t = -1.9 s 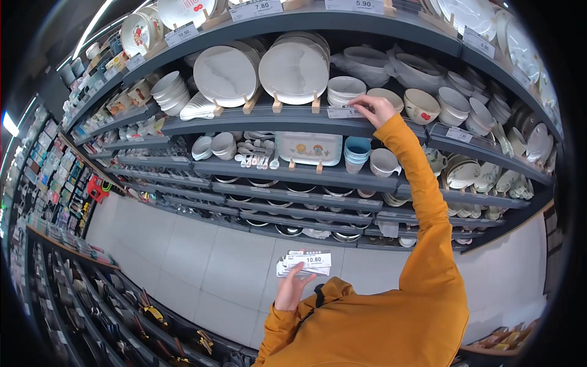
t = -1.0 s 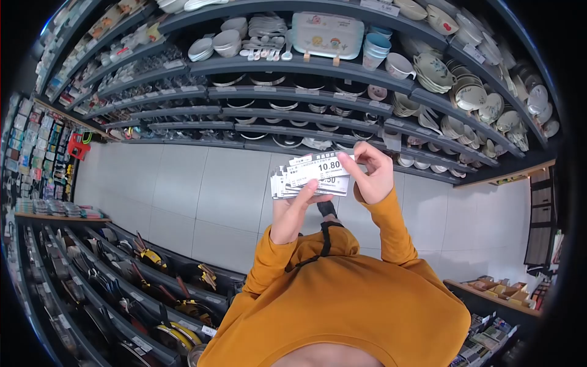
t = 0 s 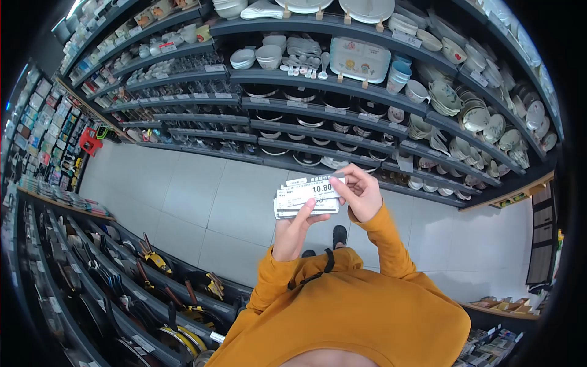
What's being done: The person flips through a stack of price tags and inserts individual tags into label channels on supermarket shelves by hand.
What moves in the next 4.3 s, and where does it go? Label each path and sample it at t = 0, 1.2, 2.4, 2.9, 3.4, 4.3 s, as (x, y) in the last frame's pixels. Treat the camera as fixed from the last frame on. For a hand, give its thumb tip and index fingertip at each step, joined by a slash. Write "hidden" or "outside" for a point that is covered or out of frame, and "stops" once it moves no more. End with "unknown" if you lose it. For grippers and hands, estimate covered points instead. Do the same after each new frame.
stack of white price tags: (305, 203) (304, 118) (221, 76) (210, 67) (212, 70) (198, 144)
10.80 price tag: (315, 189) (313, 99) (265, 69) stops
3.50 price tag: hidden (305, 94) (211, 58) (200, 50) (201, 50) (195, 121)
left hand: (309, 202)/(312, 187) (303, 110)/(313, 111) (223, 74)/(231, 73) (215, 64)/(221, 62) (217, 67)/(223, 65) (201, 143)/(208, 141)
right hand: (333, 184)/(333, 180) (327, 96)/(326, 94) (271, 66)/(271, 65) (272, 67)/(269, 64) (220, 62)/(223, 56) (224, 141)/(229, 133)

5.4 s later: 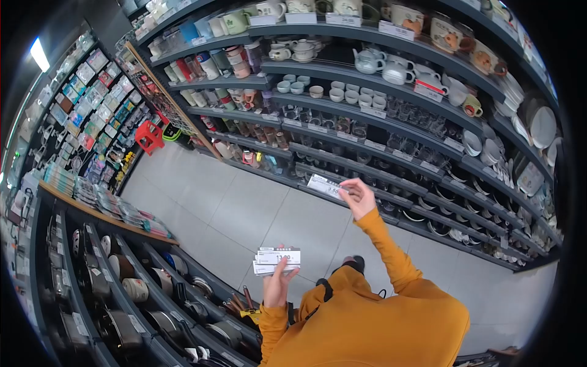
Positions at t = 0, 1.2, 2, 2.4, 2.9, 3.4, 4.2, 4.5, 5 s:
stack of white price tags: (277, 261) (275, 134) (261, 137) (227, 146) (206, 158) (214, 160) (297, 169) (304, 160) (282, 131)
3.50 price tag: (327, 187) (315, 97) stops
13.90 price tag: (279, 258) (280, 142) (267, 144) (238, 150) (218, 158) (231, 157) (326, 159) (330, 149) (299, 95)
74.50 price tag: hidden hidden hidden hidden (204, 161) (214, 161) (298, 168) (305, 160) (282, 131)
left hand: (284, 260)/(280, 247) (279, 131)/(282, 131) (265, 135)/(269, 135) (230, 144)/(236, 143) (210, 156)/(218, 154) (214, 157)/(226, 154) (301, 164)/(309, 163) (307, 156)/(316, 154) (282, 128)/(291, 125)
right hand: (340, 193)/(343, 186) (319, 91)/(319, 90) (315, 91)/(316, 87) (252, 131)/(251, 131) (217, 153)/(220, 148) (233, 154)/(236, 150) (335, 159)/(339, 151) (337, 149)/(340, 139) (307, 92)/(309, 89)

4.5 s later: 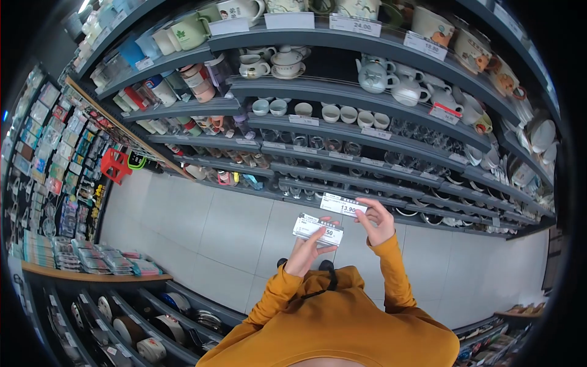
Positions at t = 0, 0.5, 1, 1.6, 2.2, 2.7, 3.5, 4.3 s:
stack of white price tags: (317, 231) (280, 189) (225, 150) (223, 136) (220, 133) (240, 169) (244, 253) (136, 222)
13.90 price tag: (343, 206) (293, 134) (244, 67) (245, 79) stops
74.50 price tag: (318, 231) (281, 191) (228, 152) (225, 138) (228, 131) (257, 163) (267, 244) (172, 188)
25.00 price tag: hidden hidden hidden hidden hidden hidden (245, 254) (137, 221)
left hand: (322, 228)/(328, 218) (281, 189)/(289, 178) (225, 148)/(233, 141) (222, 134)/(232, 128) (223, 130)/(233, 122) (242, 169)/(253, 160) (247, 255)/(257, 245) (135, 222)/(142, 215)
right hand: (358, 214)/(358, 200) (309, 136)/(310, 131) (251, 63)/(251, 60) (253, 72)/(253, 68) (240, 126)/(246, 127) (268, 165)/(276, 163) (274, 254)/(281, 246) (174, 192)/(178, 188)

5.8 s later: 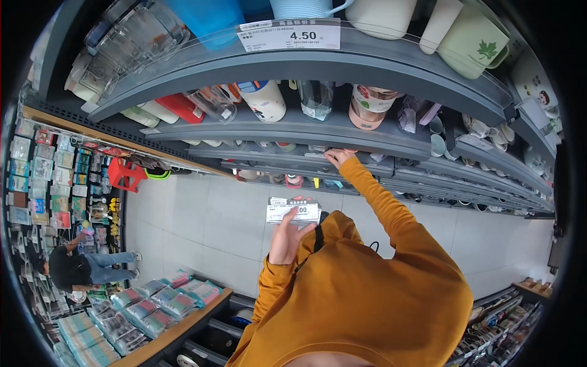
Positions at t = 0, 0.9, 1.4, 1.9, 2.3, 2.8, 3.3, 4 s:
stack of white price tags: (293, 211) (254, 254) (224, 303) (270, 337) (350, 355) (348, 355) (289, 310) (174, 213)
25.00 price tag: (293, 211) (263, 247) (238, 291) (291, 322) (364, 342) (363, 340) (322, 286) (186, 122)
42.50 price tag: hidden hidden hidden hidden hidden hidden (290, 309) (175, 211)
left hand: (294, 210)/(299, 199) (256, 257)/(264, 236) (226, 306)/(234, 291) (274, 341)/(283, 330) (356, 361)/(364, 348) (353, 361)/(360, 347) (294, 315)/(302, 302) (172, 214)/(182, 205)
right hand: (327, 157)/(327, 155) (313, 178)/(313, 167) (244, 304)/(245, 300) (305, 340)/(309, 338) (379, 360)/(384, 355) (371, 352)/(376, 344) (327, 310)/(330, 299) (183, 124)/(183, 119)

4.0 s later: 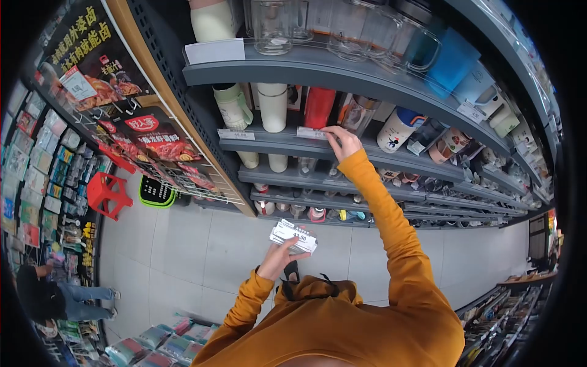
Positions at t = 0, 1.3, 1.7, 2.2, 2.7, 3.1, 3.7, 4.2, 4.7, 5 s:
stack of white price tags: (293, 238) (372, 244) (416, 281) (434, 290) (440, 297) (444, 297) (443, 300) (443, 306) stops
42.50 price tag: (295, 236) (371, 233) (413, 269) (431, 279) (435, 284) (440, 284) (439, 288) (437, 293) stops
left hand: (296, 239)/(303, 228) (382, 244)/(383, 232) (424, 281)/(420, 264) (442, 292)/(432, 269) (448, 297)/(439, 277) (449, 298)/(447, 284) (447, 300)/(448, 290) (448, 304)/(449, 290) (445, 297)/(453, 290) (438, 296)/(456, 288)
right hand: (329, 134)/(326, 129) (401, 239)/(405, 232) (439, 273)/(440, 268) (454, 286)/(454, 285) (458, 291)/(458, 289) (460, 292)/(460, 290) (458, 295)/(457, 293) (453, 300)/(454, 294) stops

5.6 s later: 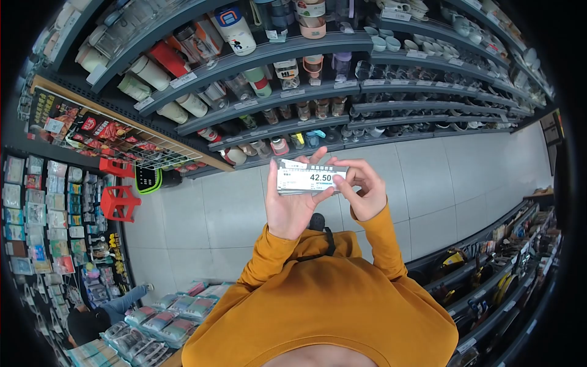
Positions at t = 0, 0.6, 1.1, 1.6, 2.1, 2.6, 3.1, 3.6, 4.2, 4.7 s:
stack of white price tags: (305, 178) (293, 177) (254, 170) (214, 153) (183, 142) (170, 128) (161, 121) (165, 129) (234, 171) (300, 208)
42.50 price tag: (314, 177) (315, 174) (302, 144) (186, 26) (157, 12) (150, 23) stops
19.80 price tag: hidden hidden (255, 166) (215, 150) (184, 140) (172, 127) (164, 113) (169, 118) (246, 162) (316, 205)
left hand: (269, 161)/(305, 161) (262, 166)/(295, 154) (241, 162)/(258, 147) (201, 143)/(219, 133) (175, 134)/(191, 130) (167, 127)/(178, 118) (163, 118)/(169, 113) (167, 125)/(174, 117) (239, 172)/(246, 161) (309, 213)/(314, 200)
right hand: (337, 181)/(337, 164) (337, 180)/(336, 163) (317, 149)/(316, 138) (190, 22)/(192, 17) (152, 8)/(150, 4) (144, 20)/(142, 16) (171, 110)/(176, 106) (176, 115)/(177, 105) (267, 167)/(266, 150) (332, 211)/(334, 196)

